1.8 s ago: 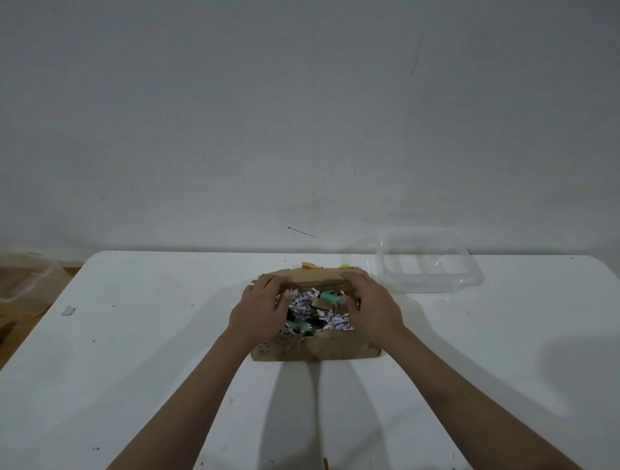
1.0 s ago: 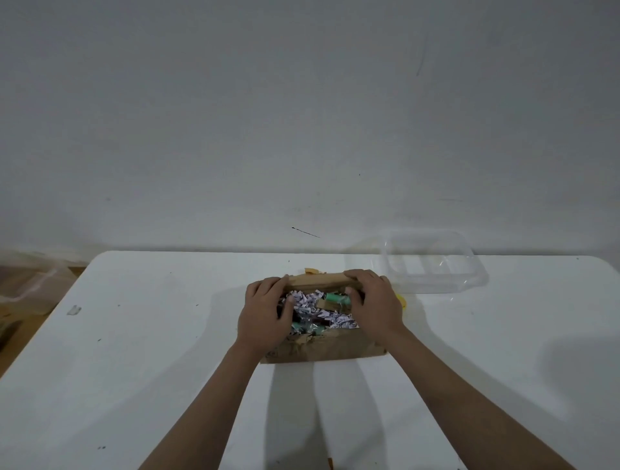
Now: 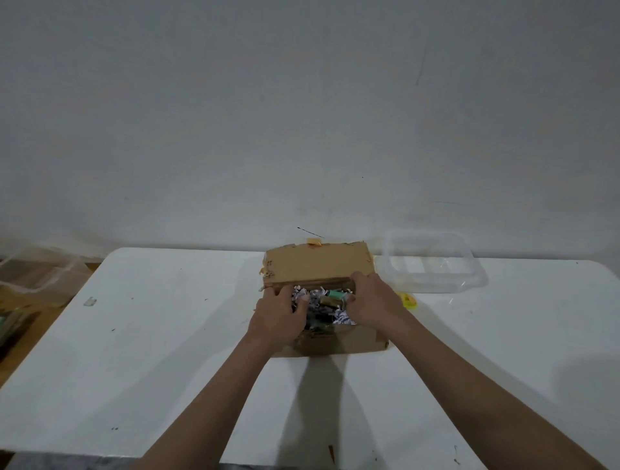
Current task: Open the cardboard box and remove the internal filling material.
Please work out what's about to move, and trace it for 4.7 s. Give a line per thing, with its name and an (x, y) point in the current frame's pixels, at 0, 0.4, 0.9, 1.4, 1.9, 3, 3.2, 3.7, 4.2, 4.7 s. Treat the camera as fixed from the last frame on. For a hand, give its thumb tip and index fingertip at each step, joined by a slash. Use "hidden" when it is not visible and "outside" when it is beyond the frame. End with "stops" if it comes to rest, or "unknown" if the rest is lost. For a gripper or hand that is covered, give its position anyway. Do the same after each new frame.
brown cardboard box: (323, 300) (323, 300) (323, 300) (323, 300) (323, 300) (323, 300) (323, 300) (319, 283) (313, 339) (313, 345)
shredded white paper filling: (323, 310) (314, 313) (314, 316) (320, 317) (320, 318) (326, 325) (325, 326) (322, 314) (311, 306) (312, 307)
green-wrapped small bottle with brown cardboard: (334, 298) (334, 298) (331, 293) (327, 295) (325, 294) (329, 302) (328, 304) (323, 291) (309, 280) (309, 279)
black pen-like item in green wrap: (319, 321) (319, 321) (319, 321) (319, 321) (319, 321) (329, 326) (329, 329) (323, 320) (307, 317) (305, 317)
left hand: (304, 292)/(294, 285) (314, 272)/(305, 276) (307, 272)/(307, 287) (310, 273)/(298, 290) (305, 270)/(303, 287) (315, 296)/(319, 300) (313, 301)/(317, 304) (309, 287)/(312, 291) (291, 275)/(298, 271) (294, 273)/(298, 275)
right hand: (347, 293)/(351, 285) (339, 303)/(343, 286) (337, 299)/(335, 288) (338, 296)/(350, 289) (339, 291)/(338, 290) (320, 312)/(324, 304) (321, 316)/(323, 307) (319, 300)/(321, 287) (305, 287)/(307, 272) (308, 286)/(310, 272)

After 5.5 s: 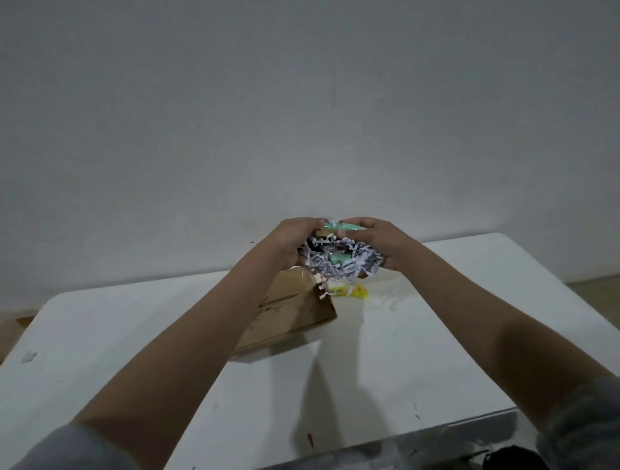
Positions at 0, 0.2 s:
shredded white paper filling: (339, 260) (372, 275)
green-wrapped small bottle with brown cardboard: (341, 228) (374, 245)
black pen-like item in green wrap: (340, 257) (371, 274)
left hand: (323, 224)/(327, 229) (358, 241)/(361, 247)
right hand: (338, 238)/(338, 230) (370, 256)/(369, 247)

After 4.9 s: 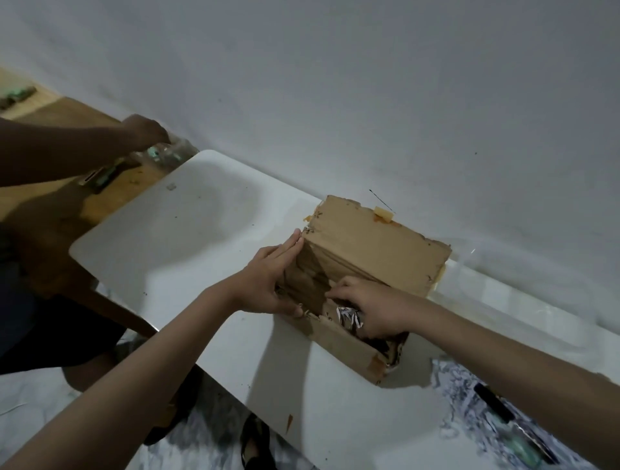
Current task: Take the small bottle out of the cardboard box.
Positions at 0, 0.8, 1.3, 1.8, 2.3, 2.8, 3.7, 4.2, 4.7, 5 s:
brown cardboard box: (360, 286) (364, 285) (357, 285) (359, 281) (357, 281) (353, 282) (358, 289) (355, 301) stops
left hand: (302, 312)/(303, 234) (305, 315)/(304, 237) (305, 312)/(302, 237) (305, 313)/(303, 237) (306, 312)/(302, 236) (307, 314)/(300, 235) (326, 314)/(304, 237) (311, 349)/(299, 253) (308, 361)/(288, 258) (307, 362)/(287, 259)
right hand: (358, 328)/(325, 292) (343, 323)/(309, 314) (344, 312)/(327, 293) (345, 313)/(346, 306) (342, 307)/(341, 307) (440, 310)/(440, 304) (377, 323)/(368, 308) (367, 346)/(383, 306) (356, 363)/(372, 303) (326, 332)/(315, 308)

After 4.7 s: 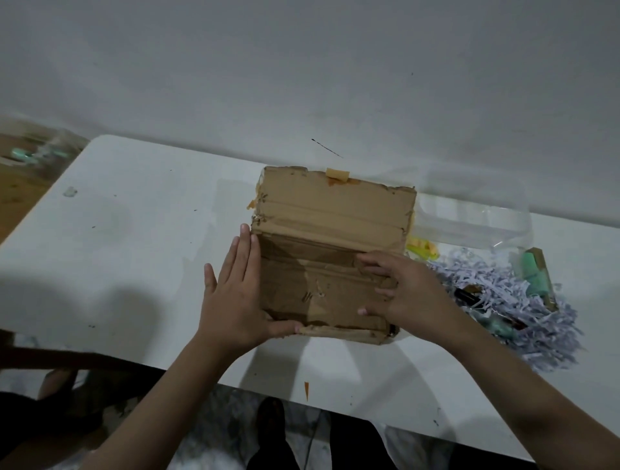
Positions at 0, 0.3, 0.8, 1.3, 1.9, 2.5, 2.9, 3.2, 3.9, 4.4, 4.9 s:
brown cardboard box: (329, 257) (333, 256) (332, 256) (326, 256) (298, 225) (286, 227) stops
shredded white paper filling: (504, 306) (504, 306) (504, 306) (504, 306) (504, 306) (504, 306) (513, 310) (523, 319) (544, 326) (541, 324) (562, 333)
green-wrapped small bottle with brown cardboard: (538, 277) (538, 277) (538, 277) (538, 277) (538, 277) (538, 277) (538, 277) (538, 277) (570, 272) outside outside
left hand: (310, 328)/(253, 234) (310, 329)/(253, 235) (310, 313)/(252, 226) (311, 296)/(254, 225) (284, 257)/(230, 203) (416, 279)/(390, 248) (509, 308)/(506, 296) (499, 305)/(486, 287) (537, 322)/(507, 284) (525, 319)/(496, 290) (523, 298)/(509, 261)
right hand: (355, 312)/(352, 251) (314, 294)/(296, 275) (318, 295)/(315, 293) (483, 276)/(476, 275) (466, 294)/(488, 310) (529, 297)/(536, 288) (527, 320)/(518, 303) (538, 328)/(535, 317) (544, 269)/(555, 270) outside outside

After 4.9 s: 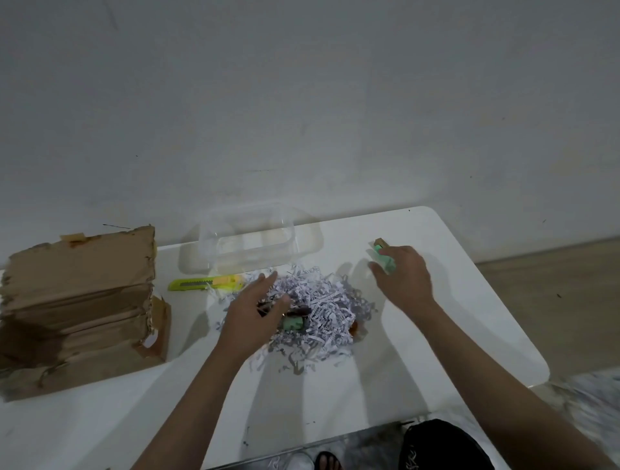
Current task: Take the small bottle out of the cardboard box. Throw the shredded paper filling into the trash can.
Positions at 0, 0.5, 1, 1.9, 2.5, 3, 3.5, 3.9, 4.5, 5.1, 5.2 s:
shredded white paper filling: (308, 312) (296, 312) (283, 316) (295, 309) (297, 309) (297, 310) (296, 309) (298, 310) (300, 310) (286, 305) (287, 308)
black pen-like item in green wrap: (289, 316) (278, 311) (283, 292) (331, 278) (373, 244) (345, 286) (355, 273) (395, 234) (408, 243) (416, 247) (416, 247)
left hand: (287, 295)/(277, 269) (258, 331)/(250, 292) (255, 331)/(247, 295) (281, 322)/(250, 288) (282, 325)/(252, 290) (283, 327)/(253, 290) (282, 325)/(252, 291) (282, 325)/(253, 292) (285, 328)/(252, 288) (271, 307)/(247, 278) (275, 302)/(269, 277)
right hand: (371, 263)/(378, 252) (277, 326)/(276, 302) (283, 306)/(285, 292) (330, 285)/(320, 259) (364, 254)/(380, 246) (343, 298)/(346, 279) (355, 285)/(350, 262) (385, 241)/(402, 238) (402, 244)/(419, 240) (292, 327)/(307, 258) (278, 329)/(288, 265)

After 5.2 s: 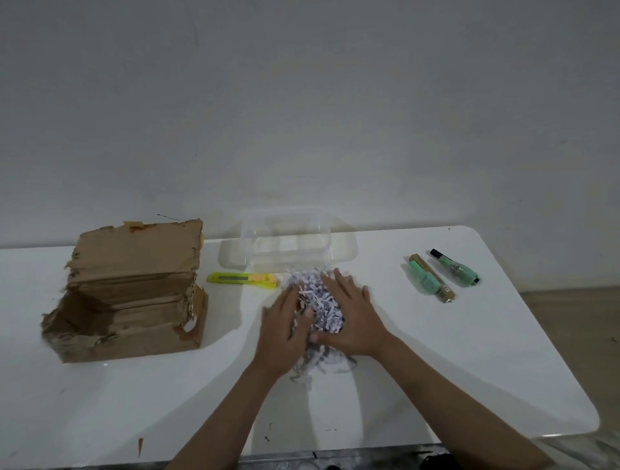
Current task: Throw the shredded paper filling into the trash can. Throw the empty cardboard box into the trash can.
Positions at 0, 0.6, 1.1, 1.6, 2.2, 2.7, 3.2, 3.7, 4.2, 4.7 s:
shredded white paper filling: (318, 312) (314, 306) (311, 318) (325, 324) (432, 398) outside outside outside stops
left hand: (308, 304)/(304, 280) (299, 295)/(305, 290) (297, 296)/(304, 284) (306, 296)/(322, 286) (417, 366)/(446, 374) outside outside outside outside (397, 398)/(403, 392)
right hand: (308, 331)/(322, 271) (315, 295)/(320, 282) (311, 298)/(313, 289) (331, 298)/(327, 287) (454, 393)/(445, 385) outside outside outside outside (473, 398)/(468, 383)

